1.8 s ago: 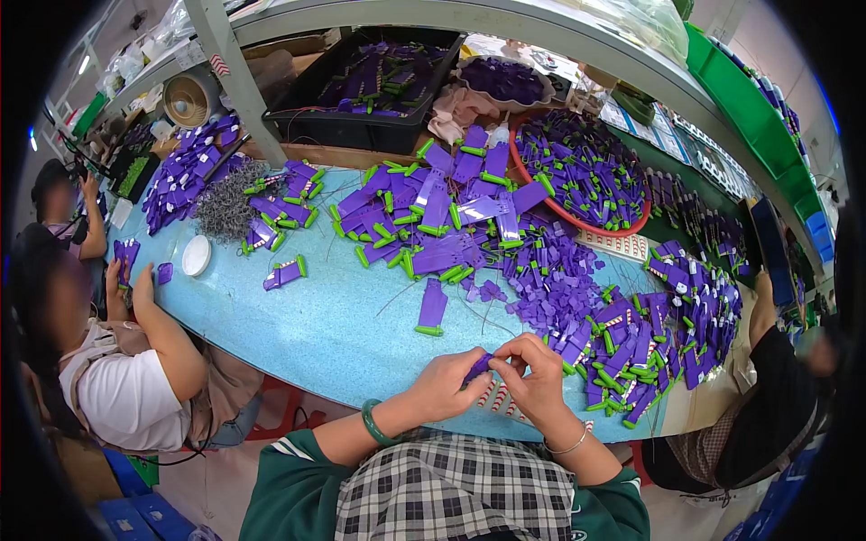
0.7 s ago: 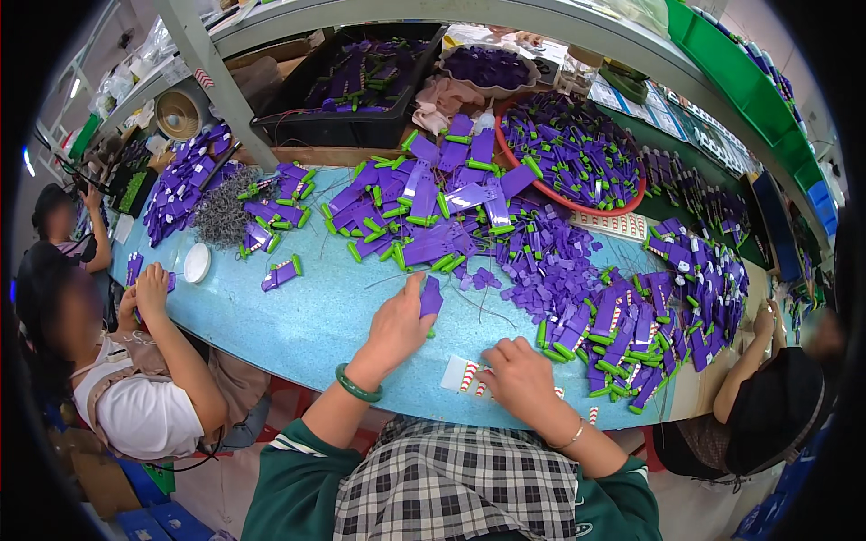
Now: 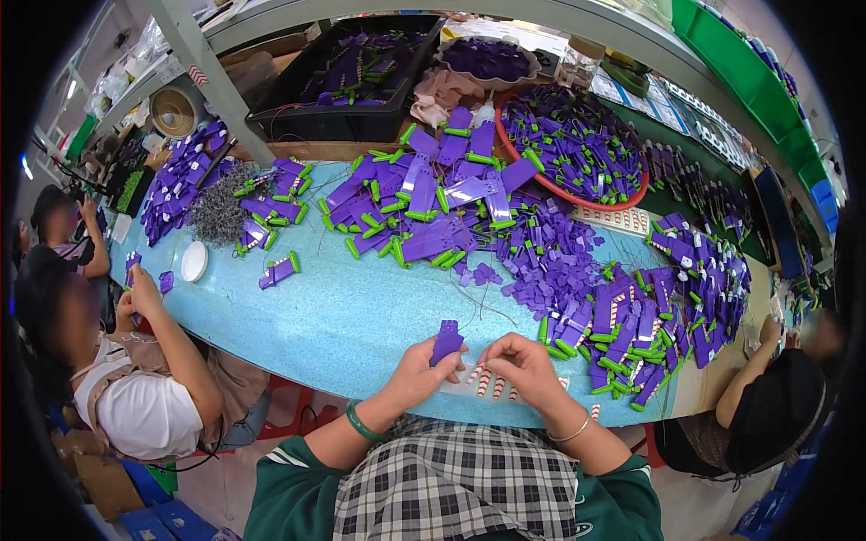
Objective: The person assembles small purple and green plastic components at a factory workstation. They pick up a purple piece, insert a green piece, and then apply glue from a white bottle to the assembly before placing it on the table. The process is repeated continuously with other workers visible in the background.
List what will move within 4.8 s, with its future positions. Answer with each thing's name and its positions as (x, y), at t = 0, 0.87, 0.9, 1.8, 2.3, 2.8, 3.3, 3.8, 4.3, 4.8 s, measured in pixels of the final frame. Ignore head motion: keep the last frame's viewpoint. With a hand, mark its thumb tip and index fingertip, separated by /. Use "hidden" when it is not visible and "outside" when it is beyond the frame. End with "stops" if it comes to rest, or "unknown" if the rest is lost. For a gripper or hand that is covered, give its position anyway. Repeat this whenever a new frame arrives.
purple toy knife body with green end: (447, 346) (464, 334) (464, 334) (467, 347) (487, 368) (474, 361) (486, 384) (511, 345) (519, 338) (504, 331)
red and white chevron sticker: (476, 371) (483, 344) (483, 344) (488, 353) (473, 377) (487, 367) hidden hidden hidden hidden
left hand: (457, 358)/(463, 352) (465, 347)/(477, 323) (465, 348)/(479, 323) (482, 366)/(491, 347) (493, 361)/(492, 395) (470, 367)/(473, 364) (467, 384)/(475, 383) (498, 349)/(494, 346) (470, 249)/(473, 242) (470, 321)/(472, 303)
right hand: (485, 369)/(486, 362) (479, 354)/(488, 351) (479, 353)/(488, 351) (484, 358)/(498, 354) (475, 363)/(469, 356) (491, 345)/(483, 341) (478, 364)/(472, 383) (511, 357)/(516, 341) (519, 352)/(514, 341) (508, 348)/(506, 318)

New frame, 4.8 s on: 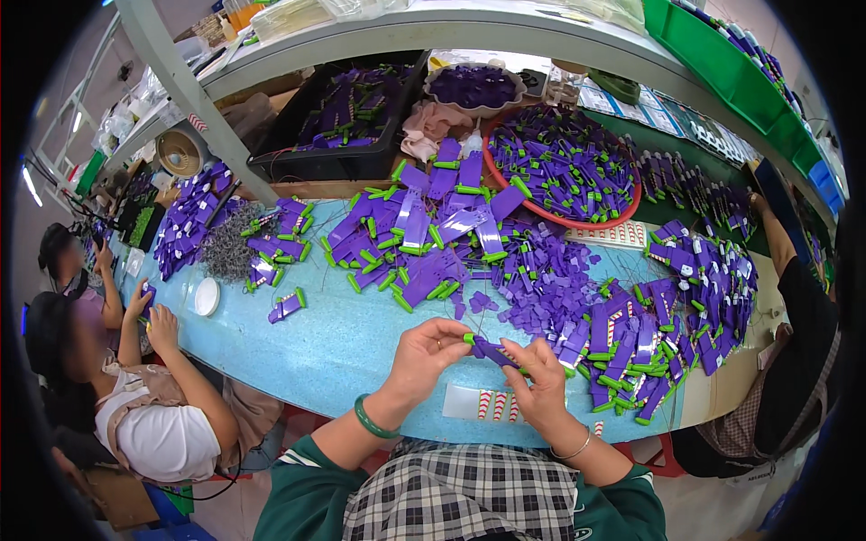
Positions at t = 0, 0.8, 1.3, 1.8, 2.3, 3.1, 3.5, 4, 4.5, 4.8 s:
purple toy knife body with green end: (498, 356) (467, 385) (360, 325) (459, 354) (482, 376) hidden hidden hidden hidden hidden
purple toy knife body with green end: hidden hidden hidden hidden hidden hidden (373, 344) (458, 367) (456, 361) (466, 356)
red and white chevron sticker: (484, 404) (484, 404) (484, 404) (484, 404) (484, 404) (484, 404) (480, 403) (480, 393) (482, 367) (484, 366)
left hand: (466, 348)/(468, 330) (473, 399)/(473, 389) (372, 323)/(370, 310) (465, 357)/(469, 355) (492, 386)/(489, 379) (415, 293)/(412, 278) (390, 346)/(392, 322) (469, 382)/(474, 375) (474, 376)/(479, 373) (467, 371)/(480, 344)
right hand: (507, 371)/(502, 343) (494, 397)/(482, 368) (510, 325)/(510, 321) (502, 355)/(497, 350) (493, 372)/(500, 365) (597, 328)/(603, 311) (490, 399)/(487, 389) (494, 395)/(493, 388) (486, 377)/(491, 366) (481, 377)/(489, 372)

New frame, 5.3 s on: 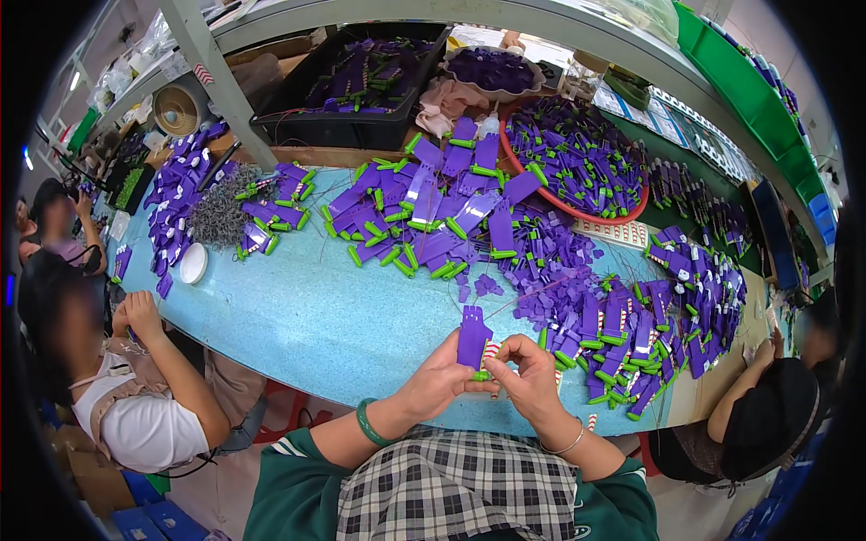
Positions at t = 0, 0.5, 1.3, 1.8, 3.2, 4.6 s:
purple toy knife body with green end: (474, 341) (477, 354) (475, 368) (493, 391) (525, 342) (506, 370)
red and white chevron sticker: (490, 353) (496, 359) (491, 363) (509, 389) hidden hidden
small purple blade with green tip: hidden hidden hidden hidden (502, 309) (472, 365)
left hand: (475, 367)/(488, 335) (489, 374)/(496, 353) (480, 372)/(471, 360) (474, 389)/(478, 395) (503, 321)/(499, 313) (482, 376)/(487, 367)
right hand: (485, 363)/(493, 359) (490, 366)/(504, 363) (507, 349)/(493, 338) (485, 357)/(495, 376) (526, 361)/(528, 333) (502, 388)/(497, 358)

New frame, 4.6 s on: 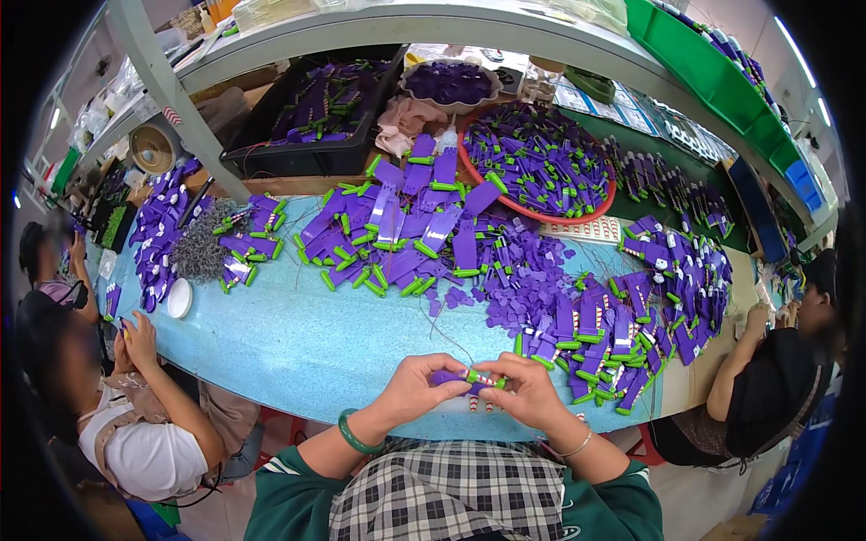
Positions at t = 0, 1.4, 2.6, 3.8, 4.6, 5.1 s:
purple toy knife body with green end: (484, 379) (466, 358) hidden hidden hidden hidden
purple toy knife body with green end: hidden hidden hidden (436, 357) (452, 352) (456, 361)
red and white chevron sticker: (474, 402) (474, 402) (474, 402) (462, 361) (471, 360) (476, 367)
left hand: (462, 386)/(466, 377) (469, 367)/(473, 361) (471, 266)/(473, 256) (460, 371)/(460, 373) (455, 370)/(468, 343) (471, 379)/(477, 362)
right hand: (482, 396)/(474, 368) (486, 360)/(488, 355) (546, 365)/(550, 352) (477, 365)/(486, 346) (466, 372)/(473, 367) (472, 372)/(483, 373)

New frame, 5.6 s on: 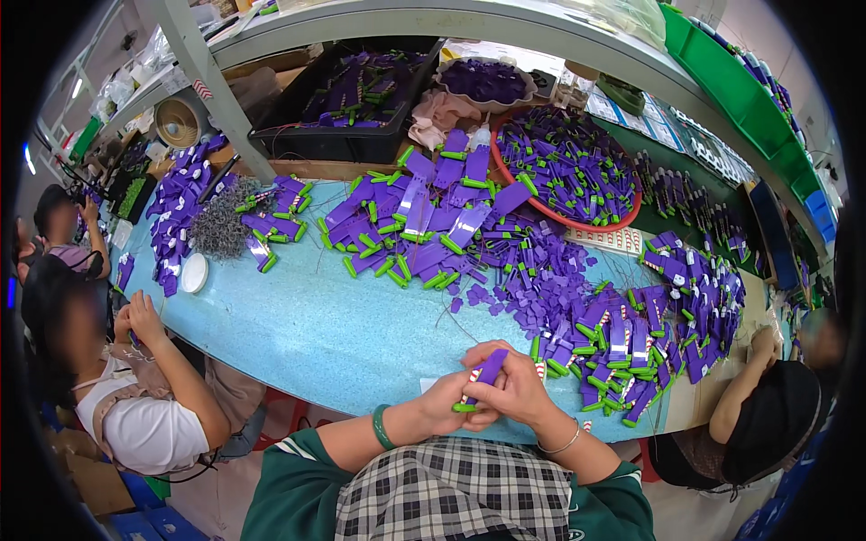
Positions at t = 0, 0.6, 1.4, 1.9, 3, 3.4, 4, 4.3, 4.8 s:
purple toy knife body with green end: (483, 379) (475, 377) (483, 375) (527, 338) (503, 361) (497, 376) (468, 370) (409, 326) (376, 301)
red and white chevron sticker: (474, 377) (490, 374) (496, 371) (541, 339) hidden hidden hidden hidden hidden
left hand: (486, 366)/(488, 396) (466, 378)/(467, 381) (468, 369)/(473, 370) (474, 278)/(476, 269) (468, 357)/(474, 342) (469, 372)/(476, 359) (480, 380)/(479, 373) (420, 336)/(423, 335) (380, 297)/(390, 290)
right hand: (469, 387)/(472, 363) (491, 363)/(483, 361) (512, 397)/(503, 407) (530, 356)/(530, 337) (510, 379)/(514, 356) (513, 388)/(504, 365) (498, 376)/(497, 360) (510, 317)/(515, 312) (502, 317)/(502, 312)

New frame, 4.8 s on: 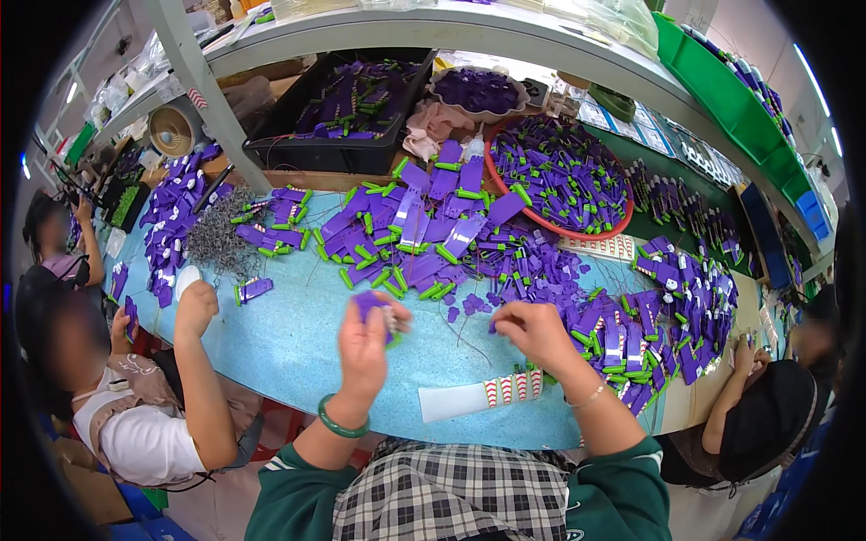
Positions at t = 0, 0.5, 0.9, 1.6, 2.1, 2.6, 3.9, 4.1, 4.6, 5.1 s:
purple toy knife body with green end: (375, 312) (479, 375) (486, 384) hidden hidden hidden hidden hidden hidden hidden
purple toy knife body with green end: hidden hidden hidden hidden (443, 361) (446, 361) (452, 356) (458, 353) (467, 353) (466, 359)
red and white chevron sticker: (491, 392) (491, 392) (491, 392) (491, 392) hidden hidden (480, 361) (486, 366) stops
small purple cap: (492, 327) (491, 366) hidden hidden hidden hidden hidden hidden hidden hidden
left hand: (379, 308)/(389, 301) (487, 381)/(485, 374) (498, 388)/(495, 391) (444, 247)/(447, 236) (445, 370)/(453, 360) (450, 371)/(460, 361) (475, 368)/(472, 375) (469, 366)/(475, 354) (470, 370)/(482, 345) (481, 382)/(488, 359)
right hand: (498, 326)/(498, 321) (494, 370)/(502, 367) (495, 372)/(502, 373) (501, 395)/(499, 380) (476, 392)/(473, 386) (472, 387)/(473, 380) (503, 362)/(510, 344) (484, 374)/(489, 366) (479, 371)/(486, 370) (482, 374)/(490, 378)

